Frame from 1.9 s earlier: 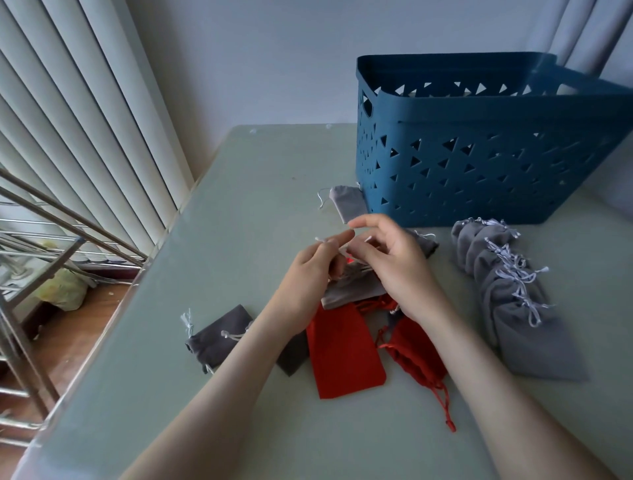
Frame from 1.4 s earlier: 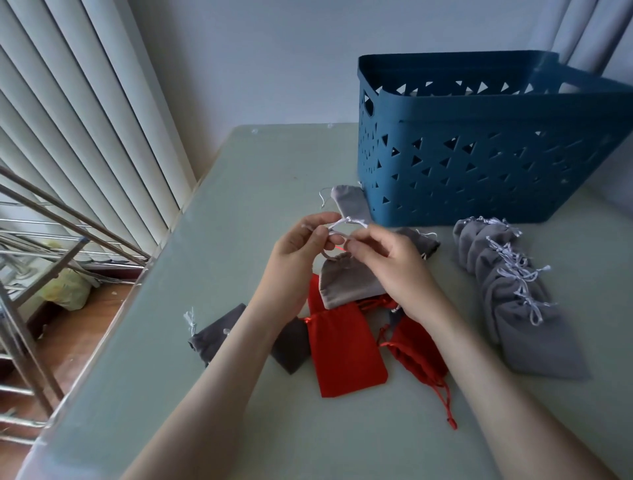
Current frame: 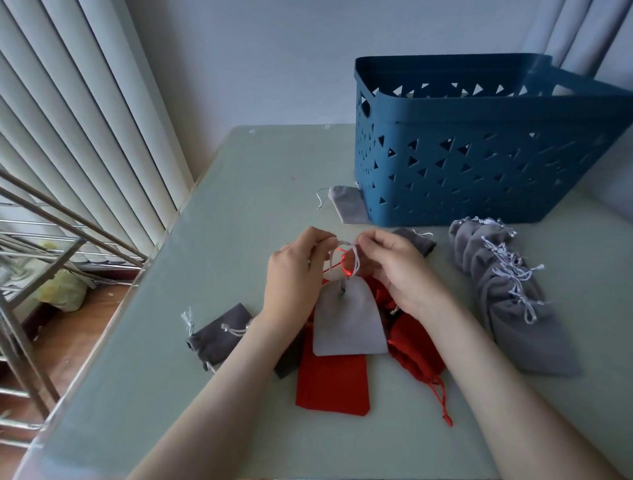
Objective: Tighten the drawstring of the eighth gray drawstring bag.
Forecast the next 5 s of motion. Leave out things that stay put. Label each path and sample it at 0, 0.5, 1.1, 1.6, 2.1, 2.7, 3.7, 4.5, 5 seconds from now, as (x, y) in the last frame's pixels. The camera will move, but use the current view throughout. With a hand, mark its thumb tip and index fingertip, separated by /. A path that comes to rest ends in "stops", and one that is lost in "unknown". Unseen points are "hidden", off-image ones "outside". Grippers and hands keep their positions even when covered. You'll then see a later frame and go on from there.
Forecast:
light gray drawstring bag: (348, 319) (350, 263) (339, 275) (355, 279) (360, 281) (345, 274) (359, 296) (349, 309) (350, 313)
left hand: (328, 237)/(330, 245) (297, 218)/(308, 241) (325, 223)/(327, 225) (350, 237)/(349, 246) (348, 242)/(357, 257) (327, 228)/(346, 235) (339, 235)/(360, 236) (343, 246)/(351, 251) (337, 259)/(357, 263)
right hand: (356, 238)/(352, 246) (394, 213)/(393, 212) (344, 239)/(340, 249) (345, 238)/(348, 230) (345, 234)/(348, 232) (338, 241)/(333, 230) (348, 245)/(340, 262) (352, 241)/(348, 259) (342, 257)/(341, 241)

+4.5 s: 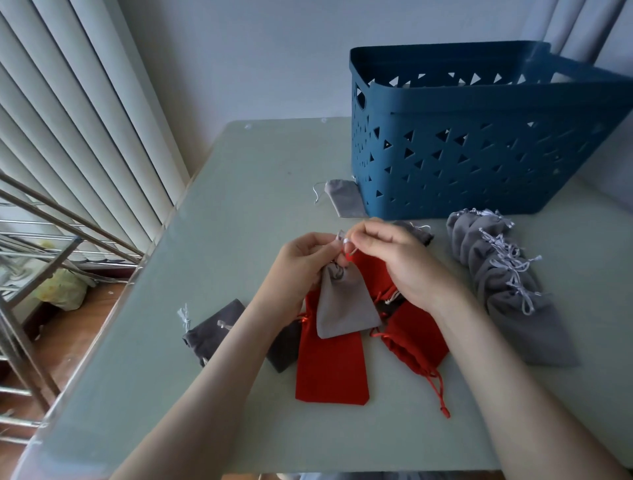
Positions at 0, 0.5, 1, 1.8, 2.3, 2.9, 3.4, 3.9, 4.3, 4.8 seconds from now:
light gray drawstring bag: (345, 303) (346, 308) (346, 301) (339, 297) (335, 294) (331, 300) (333, 308) (343, 293) (345, 287) (337, 284)
left hand: (339, 239)/(347, 244) (334, 253)/(353, 256) (329, 236)/(344, 259) (335, 234)/(338, 251) (333, 232)/(338, 246) (343, 239)/(351, 246) (334, 258)/(334, 264) (333, 245)/(331, 246) (330, 246)/(327, 246) (328, 238)/(327, 242)
right hand: (348, 235)/(344, 252) (338, 250)/(337, 235) (335, 244)/(348, 248) (336, 246)/(335, 258) (333, 240)/(331, 247) (343, 250)/(335, 257) (335, 261)/(337, 262) (343, 254)/(330, 244) (334, 249)/(325, 246) (340, 241)/(338, 243)

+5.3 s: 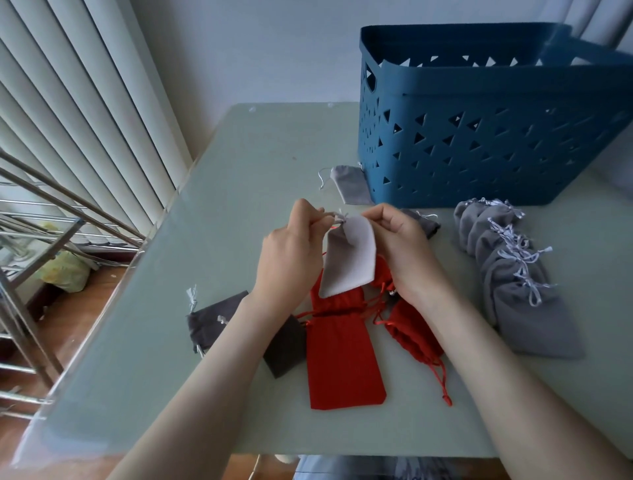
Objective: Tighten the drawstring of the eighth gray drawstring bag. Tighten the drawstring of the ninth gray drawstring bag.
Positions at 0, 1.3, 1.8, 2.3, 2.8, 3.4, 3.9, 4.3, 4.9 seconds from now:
light gray drawstring bag: (348, 257) (529, 320) (553, 329) stops
light gray drawstring bag: (351, 184) (351, 184) (351, 184) (351, 184) (342, 158) (345, 257) stops
left hand: (330, 215)/(316, 221) (509, 296)/(478, 270) (400, 224)/(382, 218) (338, 192)/(340, 202) (319, 166)/(331, 164) (321, 194)/(347, 214) (319, 201)/(331, 215) (317, 215)/(328, 219) (303, 210)/(310, 211)
right hand: (351, 221)/(352, 224) (527, 300)/(527, 241) (439, 220)/(446, 193) (359, 211)/(361, 188) (365, 176)/(347, 172) (363, 229)/(354, 212) (379, 209)/(360, 211) (376, 213)/(369, 206) (383, 209)/(377, 208)

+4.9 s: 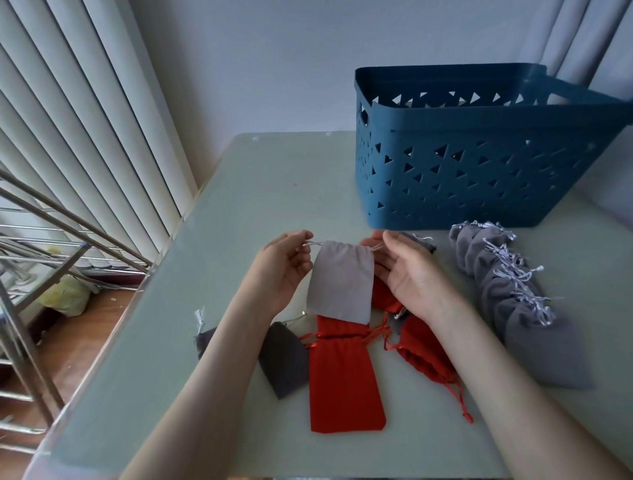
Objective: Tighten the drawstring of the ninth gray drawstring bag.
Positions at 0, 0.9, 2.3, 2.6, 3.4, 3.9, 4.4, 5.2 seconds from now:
light gray drawstring bag: (342, 281) (339, 267) (367, 339) (370, 327) (366, 306) (373, 306) (356, 310) (337, 279)
left hand: (305, 235)/(312, 236) (262, 209)/(286, 219) (373, 292)/(358, 297) (359, 252)/(363, 283) (343, 250)/(356, 258) (343, 252)/(333, 254) (338, 262)/(341, 254) (289, 249)/(307, 254)
right hand: (380, 233)/(374, 232) (356, 247)/(357, 257) (353, 250)/(349, 246) (352, 239)/(344, 231) (350, 258)/(343, 262) (356, 244)/(347, 250) (347, 261)/(346, 255) (395, 247)/(382, 240)

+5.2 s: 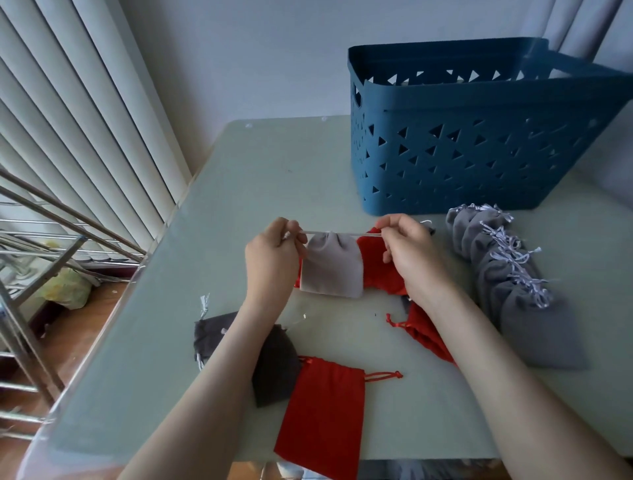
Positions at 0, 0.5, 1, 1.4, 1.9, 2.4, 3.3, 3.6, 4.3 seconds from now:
light gray drawstring bag: (331, 265) (352, 298) (352, 297) (357, 295) (369, 297) (337, 267) (340, 280) (339, 281) (344, 285)
left hand: (282, 236)/(300, 241) (330, 224)/(331, 234) (338, 238)/(340, 244) (346, 243)/(347, 253) (355, 252)/(360, 262) (330, 218)/(345, 231) (336, 238)/(346, 246) (332, 237)/(338, 238) (341, 237)/(341, 251)
right hand: (390, 232)/(377, 225) (332, 251)/(331, 260) (339, 242)/(341, 243) (342, 241)/(344, 239) (341, 240)/(349, 239) (346, 228)/(336, 247) (351, 233)/(345, 250) (341, 242)/(333, 244) (345, 240)/(342, 238)

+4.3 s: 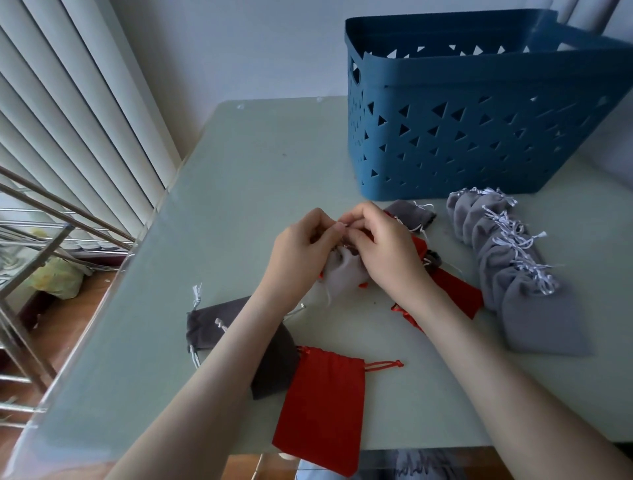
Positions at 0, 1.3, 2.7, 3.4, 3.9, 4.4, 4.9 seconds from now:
light gray drawstring bag: (342, 273) (341, 289) (349, 285) (357, 272) (346, 280) (352, 290) (357, 289)
left hand: (338, 224)/(339, 238) (347, 237)/(354, 248) (347, 227)/(349, 239) (341, 218)/(348, 227) (338, 233)/(342, 236) (341, 243)/(340, 248) (341, 243)/(339, 243)
right hand: (343, 226)/(340, 224) (344, 221)/(349, 223) (332, 220)/(340, 220) (346, 227)/(340, 230) (345, 235)/(342, 242) (342, 242)/(344, 242) (347, 238)/(350, 224)

